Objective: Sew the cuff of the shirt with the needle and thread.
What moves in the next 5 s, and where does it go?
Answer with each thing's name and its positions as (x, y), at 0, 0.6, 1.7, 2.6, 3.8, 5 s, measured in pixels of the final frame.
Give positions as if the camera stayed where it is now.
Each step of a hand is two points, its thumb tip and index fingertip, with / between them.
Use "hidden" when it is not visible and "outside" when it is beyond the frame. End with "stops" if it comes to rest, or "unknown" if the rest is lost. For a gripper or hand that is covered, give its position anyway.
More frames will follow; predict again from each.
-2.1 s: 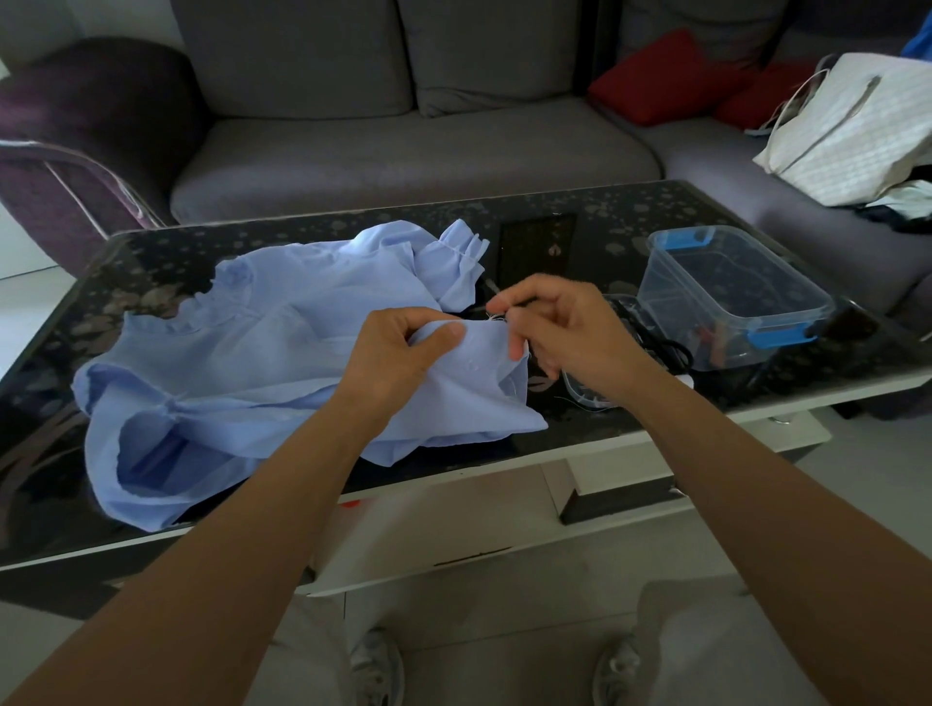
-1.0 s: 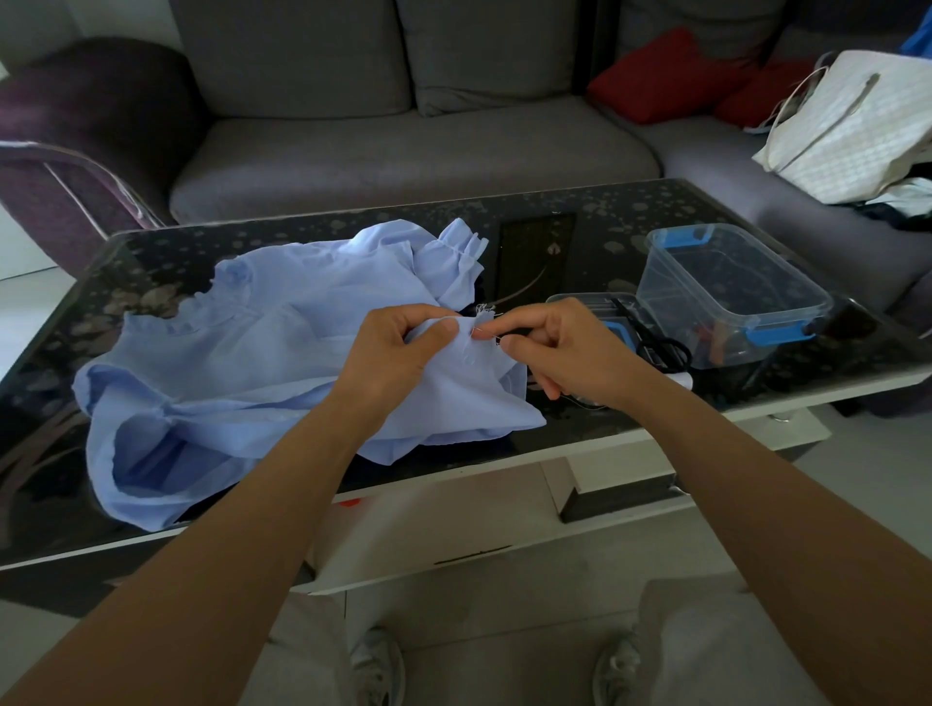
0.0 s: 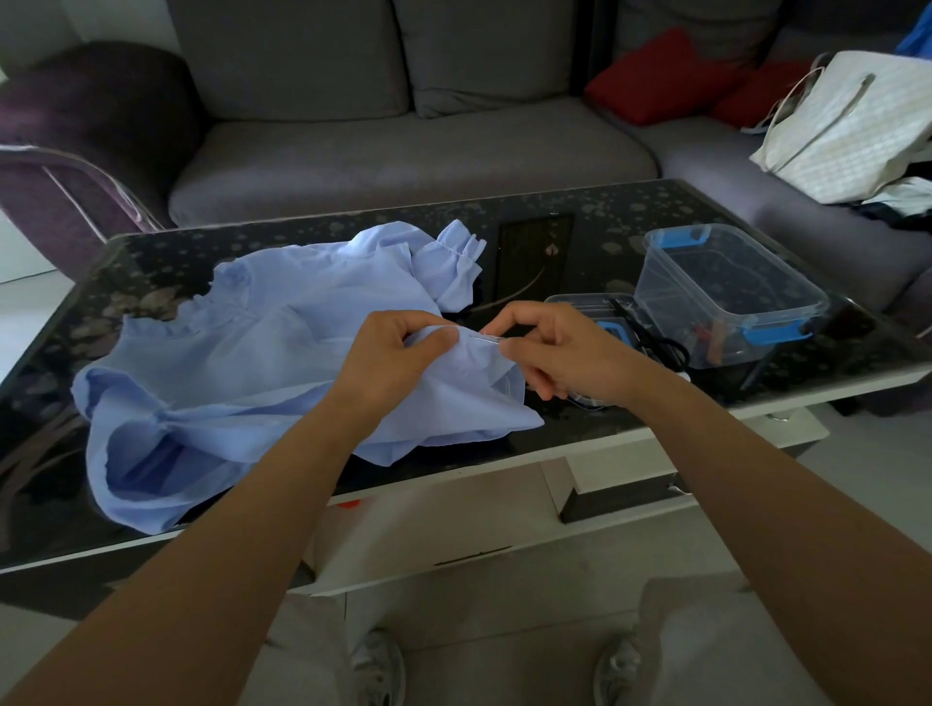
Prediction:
sewing needle with white thread: (489, 339) (492, 333) (481, 337) (382, 301) (474, 341) (466, 337)
left hand: (451, 328)/(463, 337) (458, 330)/(468, 346) (470, 334)/(481, 344) (363, 294)/(371, 301) (451, 333)/(451, 349) (466, 339)/(467, 354)
right hand: (499, 341)/(481, 344) (503, 340)/(480, 340) (487, 333)/(471, 321) (564, 416)/(575, 418) (501, 330)/(497, 324) (469, 339)/(468, 324)

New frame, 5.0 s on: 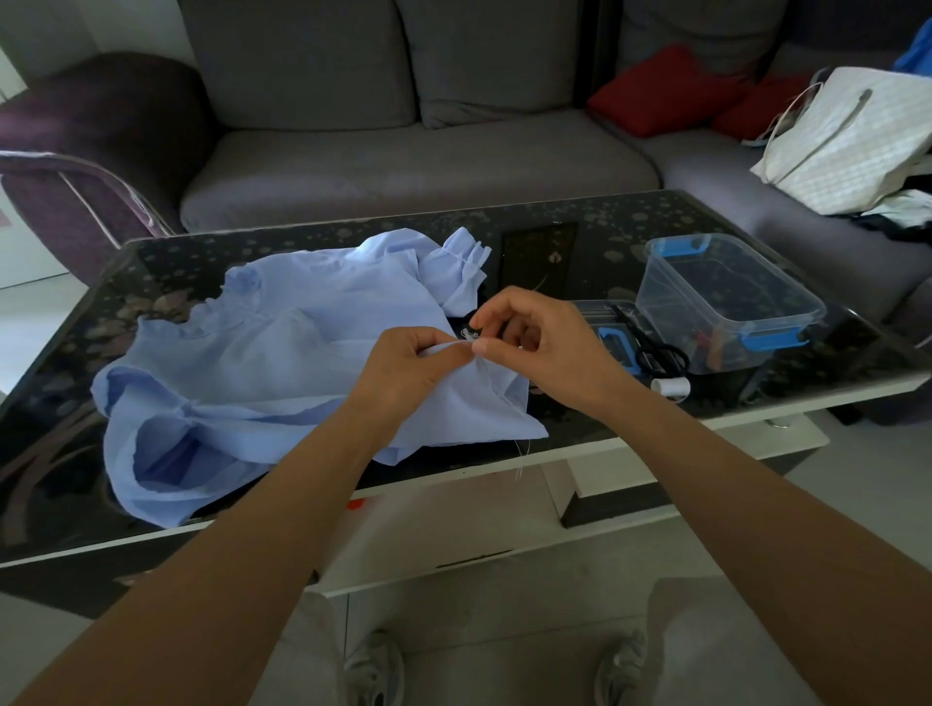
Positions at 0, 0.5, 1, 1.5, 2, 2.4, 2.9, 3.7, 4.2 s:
sewing needle with white thread: (472, 339) (524, 274) (512, 317) (495, 326) (516, 380) hidden hidden hidden (488, 348)
left hand: (472, 341)/(472, 356) (437, 334)/(442, 345) (451, 330)/(455, 341) (460, 331)/(463, 345) (442, 322)/(446, 337) (449, 324)/(453, 337) (436, 317)/(442, 329) (437, 314)/(442, 327) (447, 316)/(455, 330)
right hand: (475, 341)/(474, 326) (516, 299)/(513, 311) (487, 336)/(489, 330) (471, 340)/(472, 340) (506, 404)/(494, 398) (457, 360)/(470, 360) (492, 441)/(487, 440) (501, 458)/(494, 454) (457, 360)/(464, 364)

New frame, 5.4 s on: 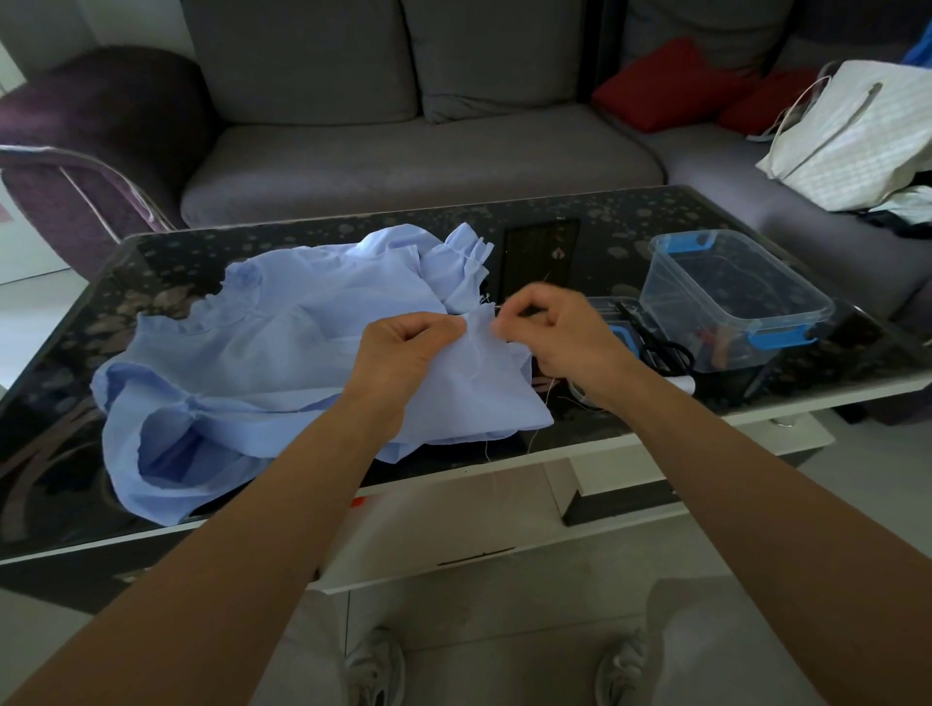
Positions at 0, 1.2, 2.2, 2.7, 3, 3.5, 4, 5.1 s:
sewing needle with white thread: (511, 309) (521, 305) (496, 335) (498, 337) (505, 347) (500, 350) (499, 338) (493, 341)
left hand: (460, 318)/(467, 326) (460, 323)/(468, 326) (457, 319)/(467, 323) (458, 323)/(467, 324) (463, 330)/(477, 331) (465, 337)/(468, 340) (461, 331)/(475, 336) (476, 329)/(489, 339)
right hand: (491, 319)/(492, 315) (510, 316)/(505, 303) (512, 331)/(485, 325) (513, 333)/(484, 330) (512, 346)/(486, 294) (502, 352)/(493, 354) (512, 337)/(492, 342) (495, 337)/(483, 342)

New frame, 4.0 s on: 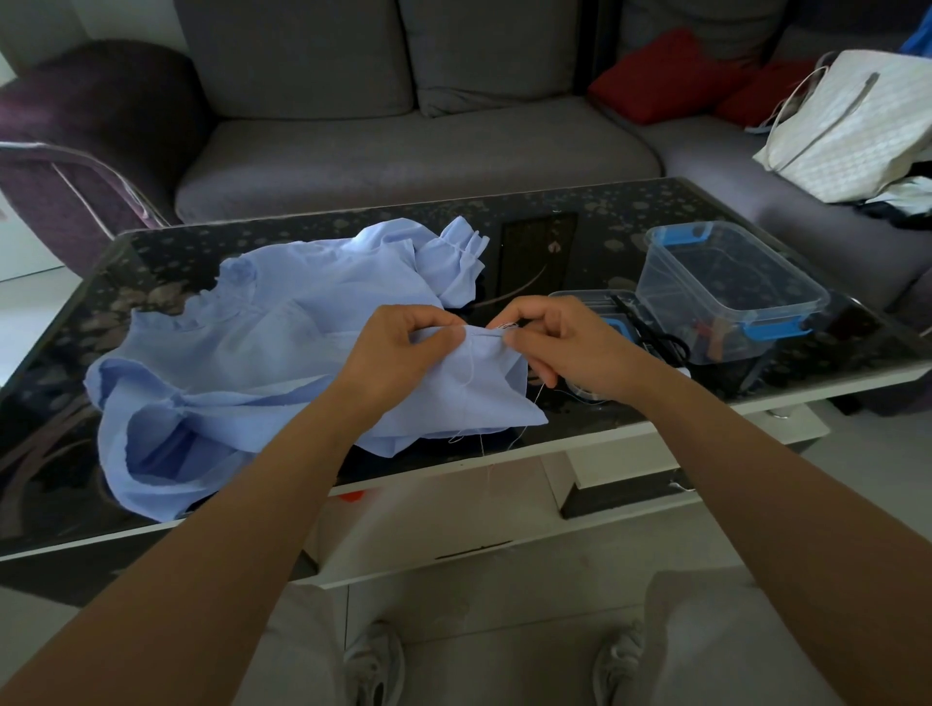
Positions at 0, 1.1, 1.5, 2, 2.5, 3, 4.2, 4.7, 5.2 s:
sewing needle with white thread: (494, 330) (487, 333) (488, 336) (478, 322) (518, 253) (511, 327) (517, 355) (487, 326) (499, 327)
left hand: (456, 324)/(469, 329) (470, 322)/(483, 331) (474, 323)/(484, 335) (472, 324)/(481, 334) (453, 330)/(462, 343) (439, 310)/(444, 321) (436, 310)/(442, 324) (448, 314)/(454, 327) (451, 312)/(454, 323)
right hand: (506, 330)/(486, 335) (490, 329)/(477, 334) (493, 323)/(478, 314) (480, 326)/(478, 312) (502, 286)/(499, 296) (496, 344)/(495, 336) (495, 387)/(495, 380) (453, 335)/(462, 341) (462, 337)/(477, 344)

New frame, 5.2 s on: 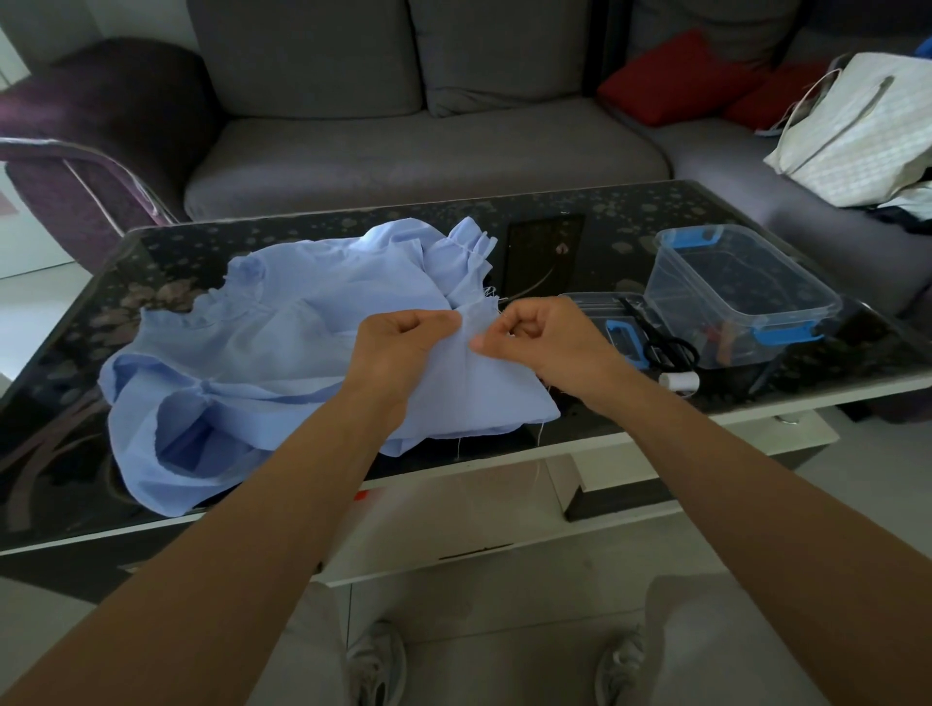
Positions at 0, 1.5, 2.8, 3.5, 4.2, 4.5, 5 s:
sewing needle with white thread: (508, 329) (543, 285) (543, 294) (509, 328) (511, 345) (508, 351) (504, 338)
left hand: (460, 313)/(462, 324) (468, 331)/(468, 327) (471, 321)/(476, 324) (463, 311)/(473, 314) (469, 324)/(482, 326) (470, 329)/(478, 334) (465, 324)/(472, 331)
right hand: (470, 339)/(486, 345) (515, 312)/(515, 321) (524, 321)/(521, 325) (523, 324)/(494, 315) (519, 343)/(492, 282) (517, 354)/(495, 350) (518, 336)/(495, 338)

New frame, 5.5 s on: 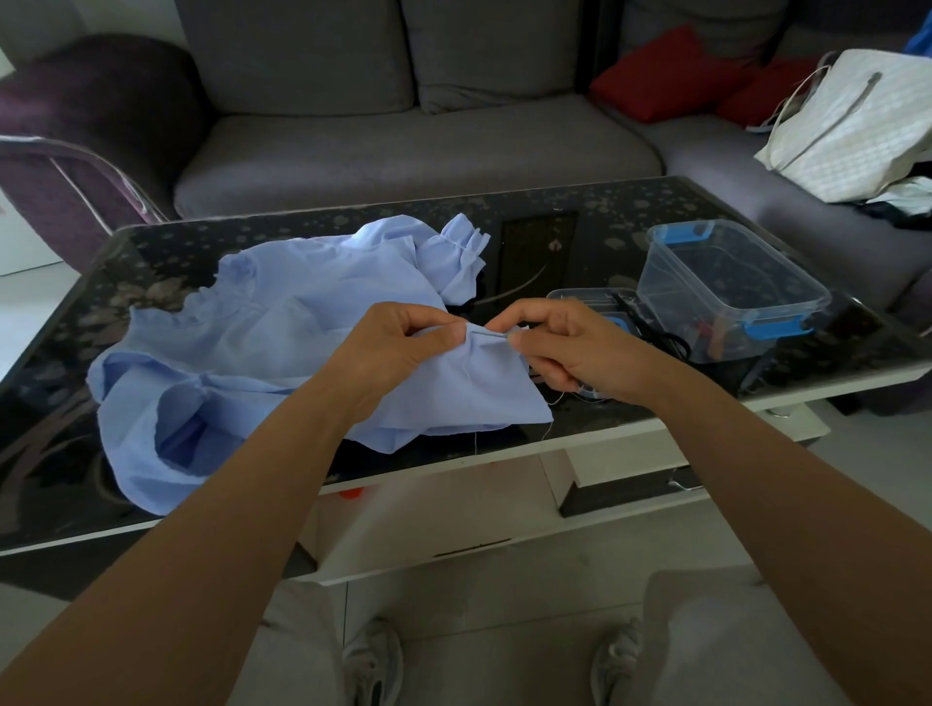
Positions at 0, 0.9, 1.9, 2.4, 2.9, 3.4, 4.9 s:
sewing needle with white thread: (492, 333) (489, 324) (485, 327) (502, 316) (515, 307) (514, 290) (660, 278)
left hand: (462, 327)/(472, 331) (476, 322)/(488, 333) (478, 328)/(476, 350) (445, 300)/(450, 317) (453, 307)/(460, 321) (465, 316)/(464, 326) (446, 319)/(446, 336)
right hand: (507, 332)/(484, 336) (496, 322)/(483, 321) (486, 321)/(488, 318) (531, 442)/(535, 452) (490, 314)/(495, 313) (498, 314)/(507, 328) (624, 286)/(608, 259)

